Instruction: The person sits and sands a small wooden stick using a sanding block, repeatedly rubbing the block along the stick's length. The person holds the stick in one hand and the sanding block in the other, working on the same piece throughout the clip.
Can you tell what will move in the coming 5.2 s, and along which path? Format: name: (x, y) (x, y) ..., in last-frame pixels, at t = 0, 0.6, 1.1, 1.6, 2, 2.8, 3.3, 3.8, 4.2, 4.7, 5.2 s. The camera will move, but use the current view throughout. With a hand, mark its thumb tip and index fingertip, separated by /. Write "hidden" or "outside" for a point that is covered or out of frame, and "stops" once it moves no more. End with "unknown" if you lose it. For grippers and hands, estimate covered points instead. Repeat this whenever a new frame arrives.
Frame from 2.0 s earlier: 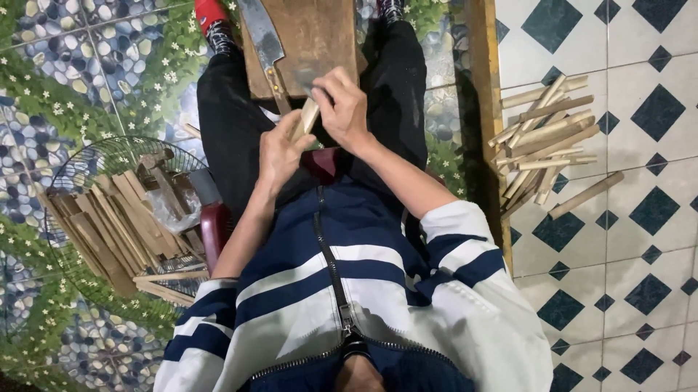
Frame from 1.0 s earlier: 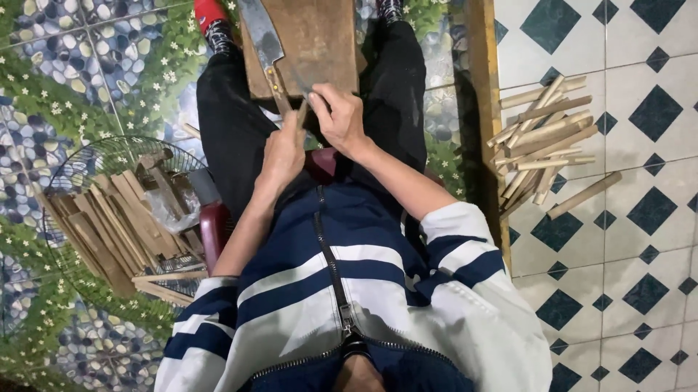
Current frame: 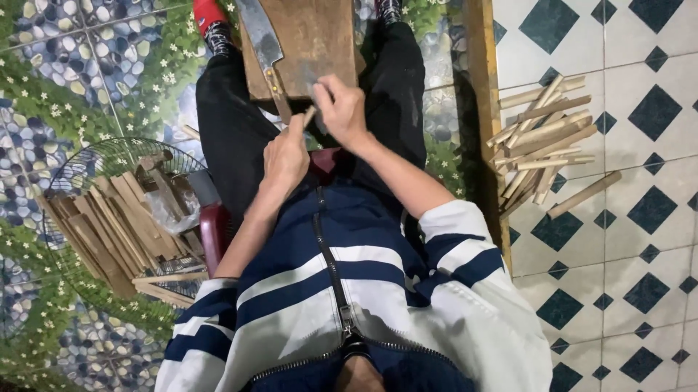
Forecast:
flat wooden stick: (303, 122) (297, 116) (299, 117) (299, 119) (296, 116) (303, 124) (301, 130) (295, 141) (291, 135) (294, 140) (286, 133)
gray sanding pad: (313, 87) (313, 85) (306, 82) (307, 82) (314, 81) (320, 75) (314, 91) (306, 94) (305, 104) stops
left hand: (300, 136)/(304, 120) (304, 118)/(299, 99) (307, 120)/(301, 102) (307, 124)/(306, 105) (303, 122)/(299, 109) (317, 135)/(303, 124) (318, 136)/(308, 121) (321, 141)/(315, 125) (307, 135)/(298, 130) (319, 140)/(311, 129) (306, 133)/(294, 129)
right hand: (318, 86)/(317, 90) (314, 96)/(323, 85) (310, 92)/(308, 88) (311, 98)/(309, 97) (321, 90)/(323, 90) (321, 83)/(323, 84) (308, 89)/(310, 91) (306, 93)/(310, 97) (308, 106)/(315, 108) (305, 100)/(310, 103) (306, 106)/(310, 102)

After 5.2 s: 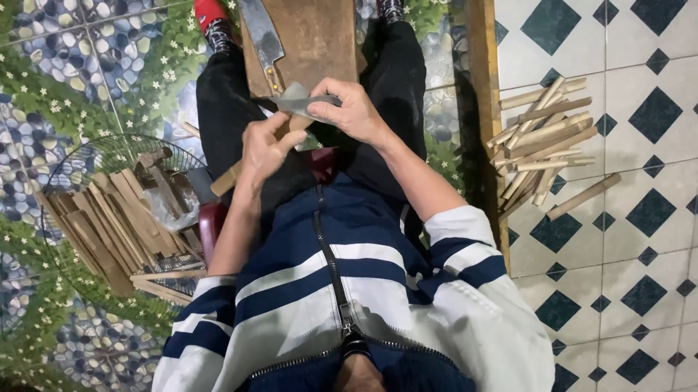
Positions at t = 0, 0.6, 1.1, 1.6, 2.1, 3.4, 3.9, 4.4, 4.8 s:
flat wooden stick: (286, 133) (293, 139) (286, 134) (291, 137) (288, 128) (305, 120) (303, 119) (302, 118) (292, 117)
gray sanding pad: (299, 102) (300, 99) (299, 101) (299, 97) (324, 78) (319, 68) (316, 71) (314, 72) (309, 83)
left hand: (305, 133)/(294, 128) (316, 142)/(305, 129) (309, 135)/(298, 124) (314, 138)/(302, 125) (304, 132)/(294, 127) (312, 126)/(313, 100) (311, 126)/(311, 99) (311, 128)/(313, 101) (300, 126)/(301, 100)
right hand: (305, 106)/(310, 101) (303, 102)/(308, 99) (303, 105)/(308, 103) (301, 99)/(305, 100) (328, 82)/(328, 82) (324, 99)/(315, 70) (322, 104)/(307, 74) (320, 103)/(308, 72) (313, 112)/(300, 83)

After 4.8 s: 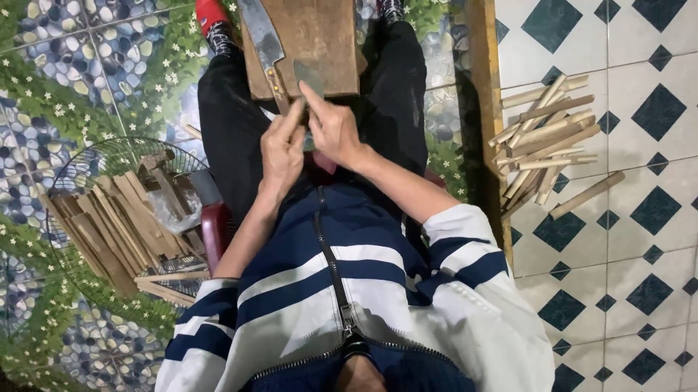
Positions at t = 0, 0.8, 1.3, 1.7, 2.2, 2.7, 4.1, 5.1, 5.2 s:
flat wooden stick: (293, 118) (282, 119) (280, 121) (271, 119) (285, 120) (286, 122) (288, 129) (290, 110) (289, 114)
gray sanding pad: (310, 84) (308, 89) (315, 89) (308, 109) (309, 114) (297, 111) (295, 111) (316, 110) (298, 109)
left hand: (301, 126)/(302, 101) (292, 122)/(295, 105) (290, 117)/(292, 109) (288, 111)/(284, 93) (298, 115)/(293, 97) (294, 118)/(300, 106) (300, 131)/(306, 131) (296, 117)/(285, 88) (294, 120)/(284, 88)
right hand: (314, 112)/(300, 84) (310, 119)/(293, 94) (323, 100)/(318, 101) (313, 115)/(335, 115) (314, 105)/(302, 83) (312, 114)/(294, 91) (306, 113)/(288, 91) (324, 106)/(309, 78) (314, 113)/(297, 87)

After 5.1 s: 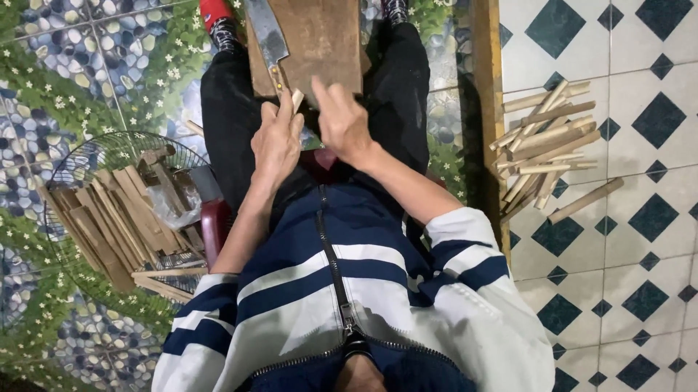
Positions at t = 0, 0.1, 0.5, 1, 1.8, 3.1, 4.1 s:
flat wooden stick: (292, 108) (291, 113) (285, 113) (273, 146) (285, 113) (302, 80) (292, 83)
gray sanding pad: (318, 109) (301, 107) (316, 110) (321, 112) (303, 65) (280, 112) (309, 50)
left hand: (298, 116)/(288, 86) (296, 119)/(287, 86) (298, 112)/(283, 95) (312, 125)/(296, 103) (281, 135)/(280, 125) (282, 132)/(278, 122) (279, 119)/(281, 105)
right hand: (327, 105)/(313, 76) (316, 111)/(300, 85) (326, 101)/(312, 79) (310, 103)/(337, 112) (320, 70)/(300, 53) (287, 117)/(268, 106) (299, 74)/(291, 59)

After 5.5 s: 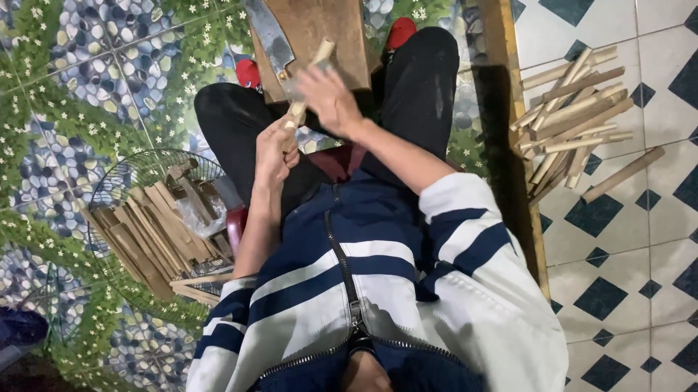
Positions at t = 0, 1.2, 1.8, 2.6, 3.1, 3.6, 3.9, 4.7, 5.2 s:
flat wooden stick: (305, 87) (289, 91) (291, 88) (291, 95) (288, 95) (287, 96) (292, 93) stops
gray sanding pad: (299, 85) (290, 80) (255, 112) (300, 69) (298, 70) (296, 72) (266, 105) (266, 107) (265, 118)
left hand: (293, 128)/(300, 115) (272, 116)/(268, 108) (268, 123)/(269, 130) (271, 124)/(272, 109) (268, 124)/(268, 108) (270, 125)/(270, 107) (269, 131)/(271, 111) (248, 113)/(260, 102) (243, 113)/(264, 105)
right hand: (322, 72)/(301, 69) (299, 94)/(281, 77) (272, 130)/(252, 113) (305, 87)/(296, 67) (303, 87)/(294, 70) (303, 94)/(289, 74) (281, 120)/(264, 103) (290, 142)/(262, 106) (280, 131)/(263, 116)

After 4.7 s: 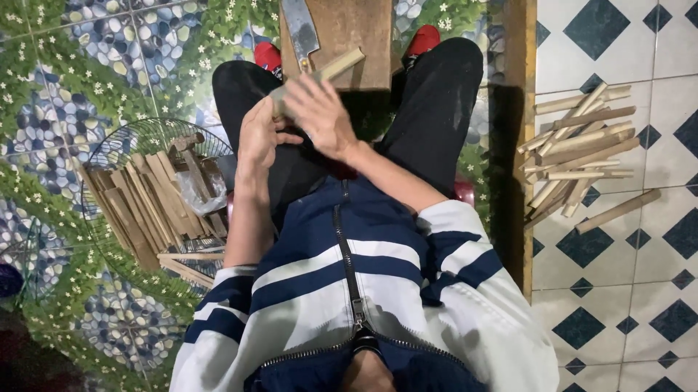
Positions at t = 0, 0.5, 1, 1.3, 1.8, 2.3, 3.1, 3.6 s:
gray sanding pad: (290, 93) (287, 104) (289, 100) (340, 62) (340, 58) (344, 50) (280, 97) (275, 106)
left hand: (271, 96)/(283, 87) (267, 95)/(287, 90) (276, 101)/(287, 95) (280, 105)/(291, 100) (283, 111)/(289, 99) (283, 114)/(288, 99) (283, 110)/(290, 102) (280, 116)/(281, 100)
right hand: (309, 131)/(285, 92) (299, 119)/(285, 102) (299, 115)/(286, 98) (334, 81)/(328, 62) (331, 76)/(325, 57) (331, 71)/(330, 47) (297, 117)/(281, 89) (291, 120)/(278, 100)

